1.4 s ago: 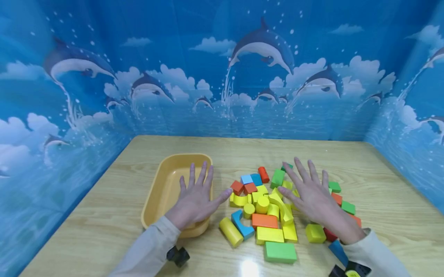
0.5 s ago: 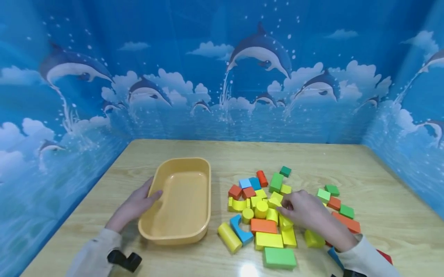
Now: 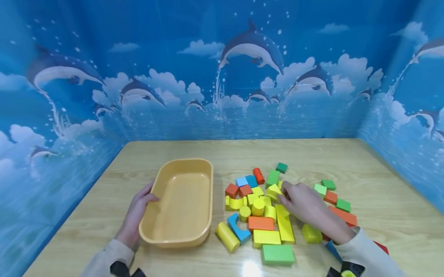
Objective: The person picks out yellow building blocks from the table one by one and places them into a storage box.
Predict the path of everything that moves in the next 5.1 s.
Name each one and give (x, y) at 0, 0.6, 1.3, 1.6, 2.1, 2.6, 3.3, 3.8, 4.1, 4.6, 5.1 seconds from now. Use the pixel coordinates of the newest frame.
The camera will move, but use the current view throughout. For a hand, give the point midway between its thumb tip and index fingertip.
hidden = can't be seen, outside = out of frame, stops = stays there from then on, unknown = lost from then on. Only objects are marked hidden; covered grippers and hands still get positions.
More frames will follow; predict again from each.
beige plastic storage box: (179, 202) (189, 206) stops
yellow arch block: (279, 199) (233, 196) (179, 231) (176, 236) (175, 240) (182, 240) (182, 240) (182, 240) (182, 240) (174, 241) (169, 240)
tall yellow cylinder block: (258, 208) (258, 208) (258, 208) (258, 208) (258, 208) (258, 208) (253, 199) (205, 225) (207, 233) stops
left hand: (156, 188) (165, 192) stops
right hand: (279, 198) (231, 186) (175, 232) (172, 237) (171, 240) (185, 214) (244, 200) (197, 215) (201, 224) (172, 242) (183, 227)

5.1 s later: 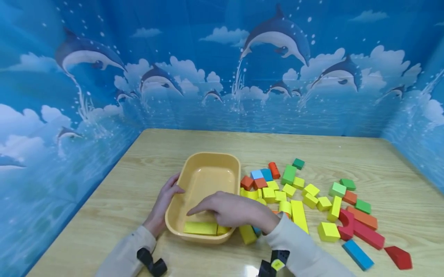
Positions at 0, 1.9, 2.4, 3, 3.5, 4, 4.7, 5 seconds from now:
small flat yellow block: (289, 190) (289, 190) (281, 182) (182, 213) (181, 224) (183, 222) (182, 218) (182, 217)
right hand: (199, 216) (299, 192) (270, 186) (176, 218) (176, 221) (175, 228) (176, 221) (178, 216)

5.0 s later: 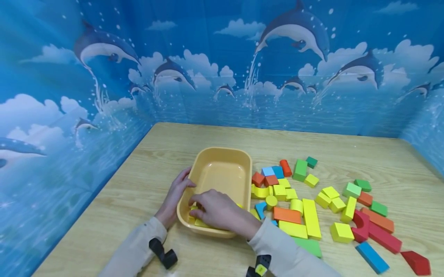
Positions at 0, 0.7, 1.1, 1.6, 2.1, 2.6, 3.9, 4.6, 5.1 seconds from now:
long yellow plank block: (312, 219) (312, 219) (312, 219) (312, 218) (280, 182) (218, 198) (205, 209) (203, 209) (200, 210)
right hand: (189, 210) (261, 173) (302, 197) (310, 214) (280, 188) (219, 196) (203, 210) (195, 211) (191, 204)

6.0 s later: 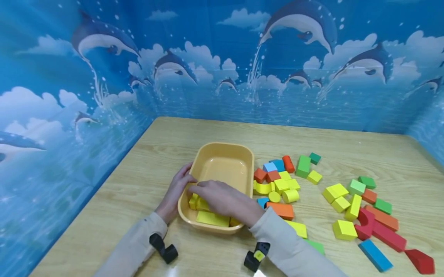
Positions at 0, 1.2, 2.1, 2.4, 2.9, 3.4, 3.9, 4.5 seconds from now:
long yellow plank block: (205, 205) (214, 203) stops
short yellow cylinder block: (291, 195) (292, 197) (205, 201) (193, 209) stops
right hand: (196, 198) (292, 197) (207, 201) (189, 210) (193, 198) (195, 197) (197, 194) (265, 183)

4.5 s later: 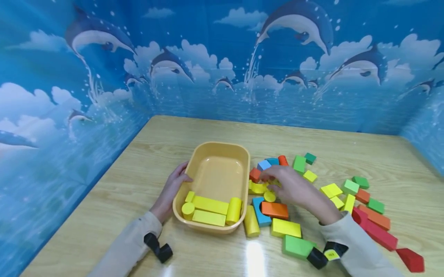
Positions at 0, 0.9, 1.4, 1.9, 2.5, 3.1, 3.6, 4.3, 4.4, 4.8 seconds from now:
yellow arch block: (259, 188) (254, 170) (206, 188) (200, 190) stops
yellow cube block: (334, 189) (334, 189) (334, 189) (334, 189) (334, 189) (334, 189) (334, 190) (334, 190) (334, 189) (277, 167)
right hand: (261, 182) (260, 177) (212, 192) (205, 193) (206, 196) (204, 194) (275, 169) (331, 192) (329, 189) (274, 167)

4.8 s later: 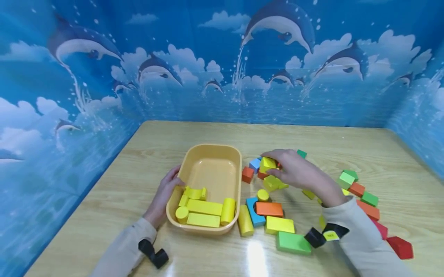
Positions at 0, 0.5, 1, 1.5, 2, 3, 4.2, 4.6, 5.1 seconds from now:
yellow cube block: (268, 165) (213, 189) (210, 193) stops
thick yellow rectangular block: (280, 225) (280, 225) (280, 225) (280, 225) (280, 225) (276, 205) (224, 170) (206, 170) (195, 180)
right hand: (264, 165) (208, 189) (203, 192) (250, 179) (276, 191) (270, 204) (219, 170) (203, 170) (193, 179)

